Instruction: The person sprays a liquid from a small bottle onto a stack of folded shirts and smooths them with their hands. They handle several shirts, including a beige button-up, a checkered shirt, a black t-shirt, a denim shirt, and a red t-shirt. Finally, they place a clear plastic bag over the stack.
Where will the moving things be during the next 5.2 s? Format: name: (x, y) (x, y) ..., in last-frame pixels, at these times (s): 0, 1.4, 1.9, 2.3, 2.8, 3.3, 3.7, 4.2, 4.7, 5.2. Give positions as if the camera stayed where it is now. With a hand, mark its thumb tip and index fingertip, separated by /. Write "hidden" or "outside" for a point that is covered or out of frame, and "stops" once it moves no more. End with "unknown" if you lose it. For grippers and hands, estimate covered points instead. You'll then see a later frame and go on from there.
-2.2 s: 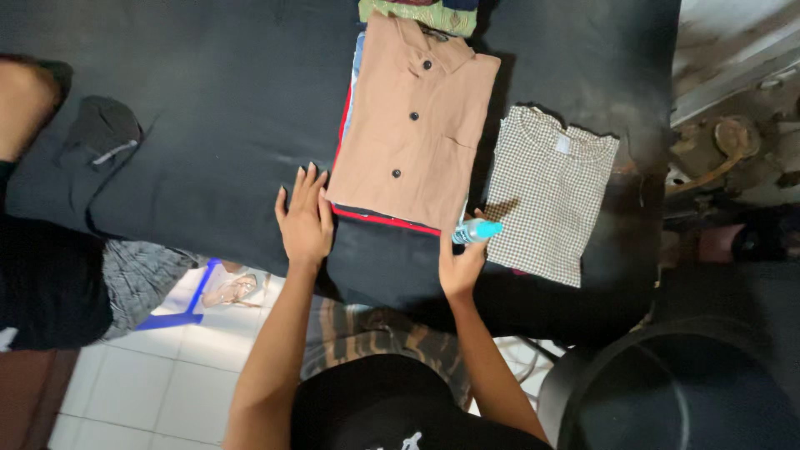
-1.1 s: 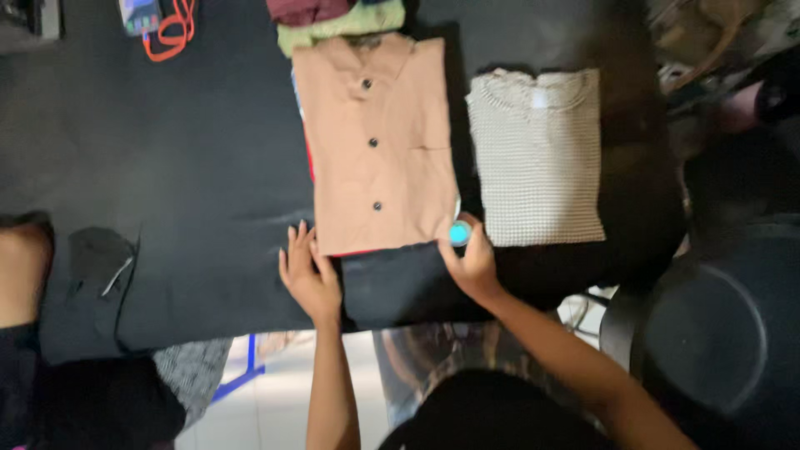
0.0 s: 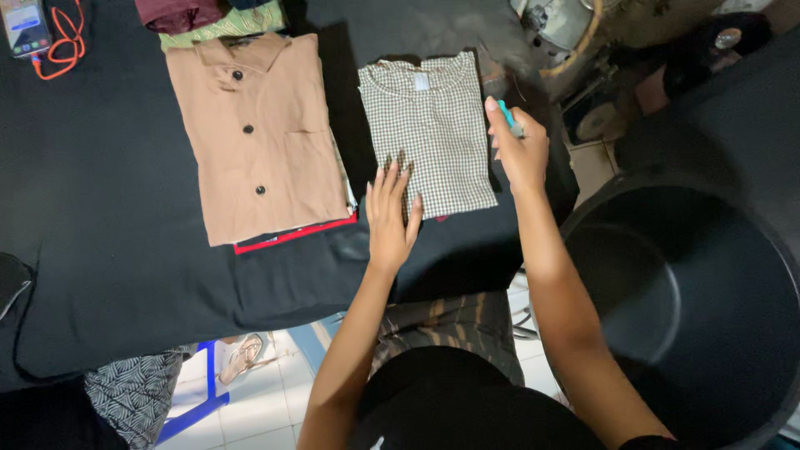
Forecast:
small turquoise spray bottle: (512, 125) (478, 182) (451, 112) (498, 140) (537, 191) (507, 146) (503, 129) (488, 176) (495, 168) (358, 154)
small-check gingham top: (426, 135) (426, 135) (426, 135) (426, 135) (417, 130) (407, 122) (405, 123) (424, 133) stops
left hand: (416, 199)/(406, 172) (384, 198)/(373, 167) (407, 210)/(382, 181) (430, 211)/(406, 174) (460, 166)/(465, 139) (407, 159)/(417, 131) (437, 163)/(443, 135) (451, 157)/(424, 123) (446, 165)/(416, 130) (267, 228)/(233, 214)
right hand: (495, 101)/(492, 133) (422, 173)/(458, 185) (397, 102)/(433, 119) (491, 92)/(485, 133) (545, 145)/(524, 173) (483, 107)/(484, 142) (504, 65)/(492, 107) (457, 159)/(470, 139) (465, 157)/(484, 139) (323, 150)/(344, 166)

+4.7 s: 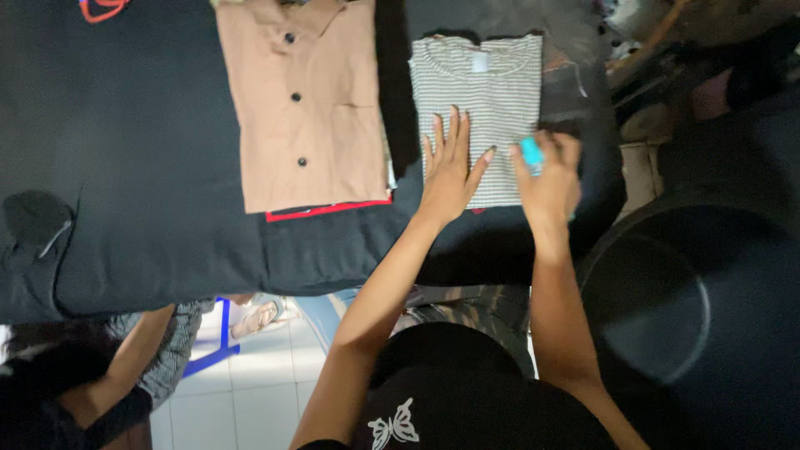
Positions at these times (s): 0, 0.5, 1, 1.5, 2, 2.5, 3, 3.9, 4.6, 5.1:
small turquoise spray bottle: (540, 165) (403, 134) (359, 81) (341, 113) (389, 84) (422, 202) (409, 167) (567, 66) (557, 177) (523, 170)
tan button-up shirt: (305, 103) (305, 103) (305, 103) (305, 103) (305, 103) (298, 94) (304, 106) (466, 53) (472, 109) (472, 112)
left hand: (488, 155)/(461, 116) (303, 200)/(271, 181) (276, 213)/(252, 190) (266, 213)/(235, 174) (269, 185)/(236, 159) (246, 173)/(248, 169) (265, 173)/(262, 171) (404, 68)/(387, 8) (437, 167)/(410, 108) (490, 140)/(475, 100)
right hand: (509, 150)/(532, 133) (370, 126)/(386, 145) (301, 67)/(342, 84) (279, 127)/(307, 119) (341, 55)/(367, 96) (384, 181)/(387, 169) (379, 136)/(381, 129) (542, 47)/outside (529, 154)/(537, 133) (493, 140)/(501, 109)

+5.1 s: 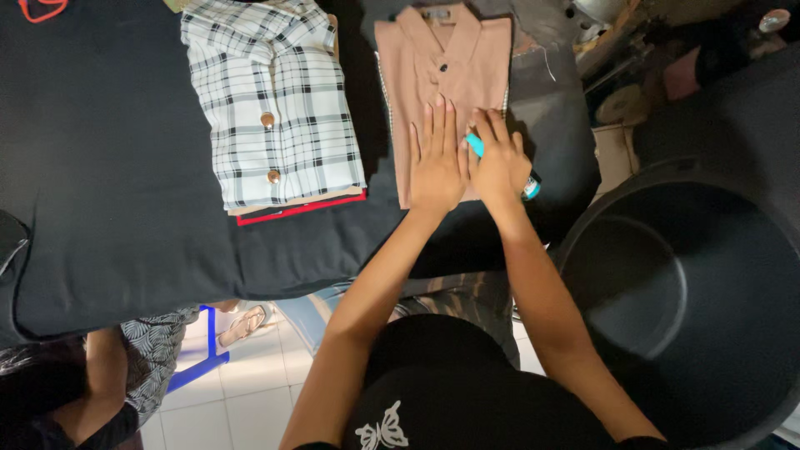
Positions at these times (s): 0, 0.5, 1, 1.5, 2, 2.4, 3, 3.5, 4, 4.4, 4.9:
small turquoise spray bottle: (502, 167) (506, 170) (509, 172) (539, 145) (525, 155) (503, 138) (502, 155) (503, 155) (507, 132) (512, 130) (500, 116)
left hand: (467, 140)/(449, 100) (592, 401)/(590, 366) (598, 301)/(568, 370) (496, 175)/(493, 146) (461, 171)/(448, 136) (539, 305)/(567, 282) outside/(731, 425) (653, 415)/(681, 399) (501, 342)/(519, 325) (338, 219)/(338, 197) (297, 238)/(295, 221)
right hand: (470, 139)/(475, 108) (476, 147)/(484, 122) (476, 144)/(487, 120) (514, 132)/(522, 142) (529, 95)/(514, 135) (477, 112)/(489, 137) (465, 121)/(482, 134) (465, 122)/(482, 135) (480, 104)/(489, 121) (474, 99)/(490, 117) (465, 115)/(472, 102)

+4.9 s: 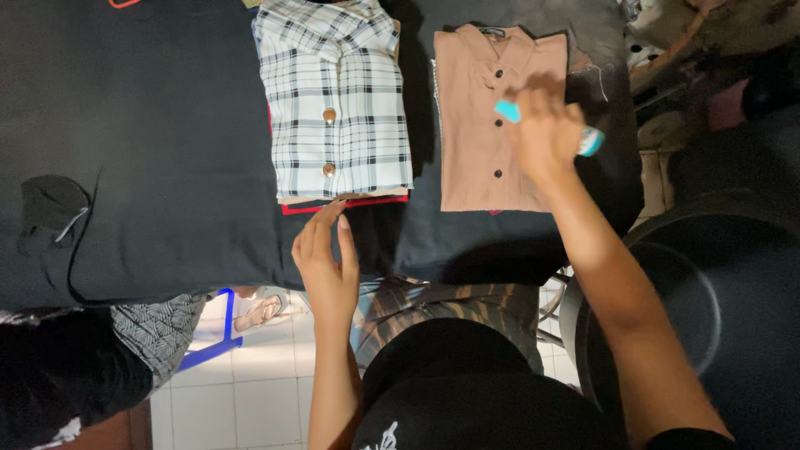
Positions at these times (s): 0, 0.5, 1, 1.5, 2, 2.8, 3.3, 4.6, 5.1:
small turquoise spray bottle: (548, 126) (526, 107) (425, 198) (426, 197) (438, 201) (562, 149) (576, 182) (596, 155) (579, 154)
white plaid shirt: (335, 100) (335, 100) (335, 100) (330, 92) (334, 131) (476, 129) (504, 105) stops
left hand: (343, 222)/(342, 205) (319, 216)/(310, 202) (292, 190)/(301, 184) (279, 163)/(288, 166) (296, 205)/(310, 202) (416, 143)/(401, 90) (467, 148)/(457, 109) (539, 146)/(517, 104) (540, 141)/(518, 93)
right hand: (512, 122)/(521, 110) (501, 112)/(517, 101) (396, 163)/(407, 162) (406, 165)/(414, 161) (416, 170)/(413, 153) (545, 121)/(538, 76) (553, 151)/(552, 133) (633, 115)/(593, 129) (593, 94)/(567, 137)

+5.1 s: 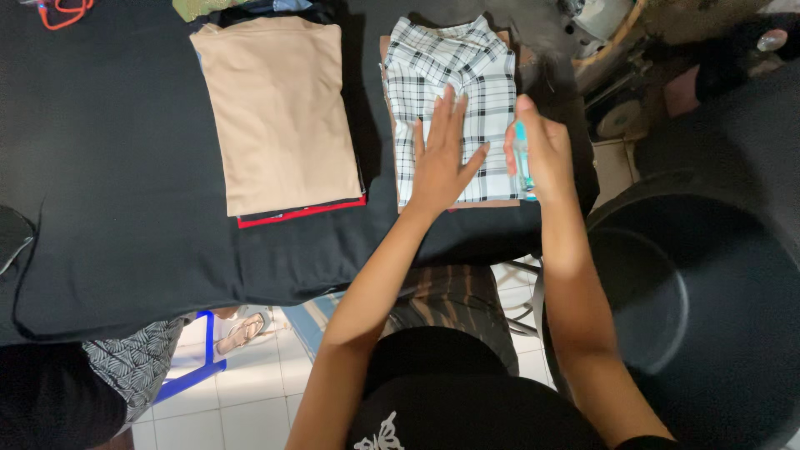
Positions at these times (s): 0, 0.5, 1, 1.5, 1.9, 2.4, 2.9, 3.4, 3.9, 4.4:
small turquoise spray bottle: (522, 160) (506, 134) (517, 118) (512, 186) (480, 174) (384, 218) (383, 215) (405, 233) (401, 224) (461, 202)
plain beige top: (279, 116) (279, 116) (279, 116) (279, 116) (279, 116) (279, 116) (271, 120) (298, 166) (302, 171) (368, 169)
left hand: (486, 148)/(460, 101) (408, 142)/(396, 103) (418, 161)/(423, 137) (421, 170)/(421, 134) (393, 202)/(396, 181) (294, 229)/(287, 210) (233, 209)/(240, 210) (280, 263)/(278, 244) (261, 232)/(260, 210) (324, 217)/(309, 165)
right hand: (529, 101)/(510, 144) (458, 109)/(478, 131) (479, 95)/(493, 112) (456, 172)/(491, 156) (443, 189)/(459, 170) (352, 202)/(357, 183) (352, 195)/(360, 185) (379, 218)/(380, 201) (374, 215)/(374, 175) (437, 203)/(417, 128)

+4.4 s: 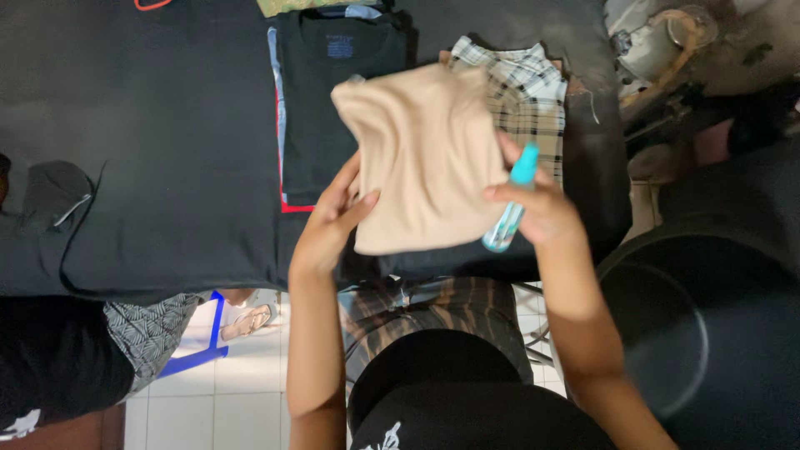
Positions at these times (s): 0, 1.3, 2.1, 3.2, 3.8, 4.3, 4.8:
small turquoise spray bottle: (511, 200) (616, 164) (539, 112) (603, 185) (606, 173) (580, 180) (528, 163)
plain beige top: (425, 160) (510, 126) stops
left hand: (379, 198)/(371, 148) (482, 135)/(470, 87) (510, 107)/(494, 69) (558, 162)/(536, 116) (534, 146)/(513, 98) (433, 171)/(422, 143) (332, 200)/(341, 189)
right hand: (490, 197)/(477, 127) (590, 149)/(610, 129) (520, 108)/(541, 71) (659, 154)/(607, 155) (608, 144)/(580, 171) (551, 145)/(564, 153) (508, 141)/(507, 136)

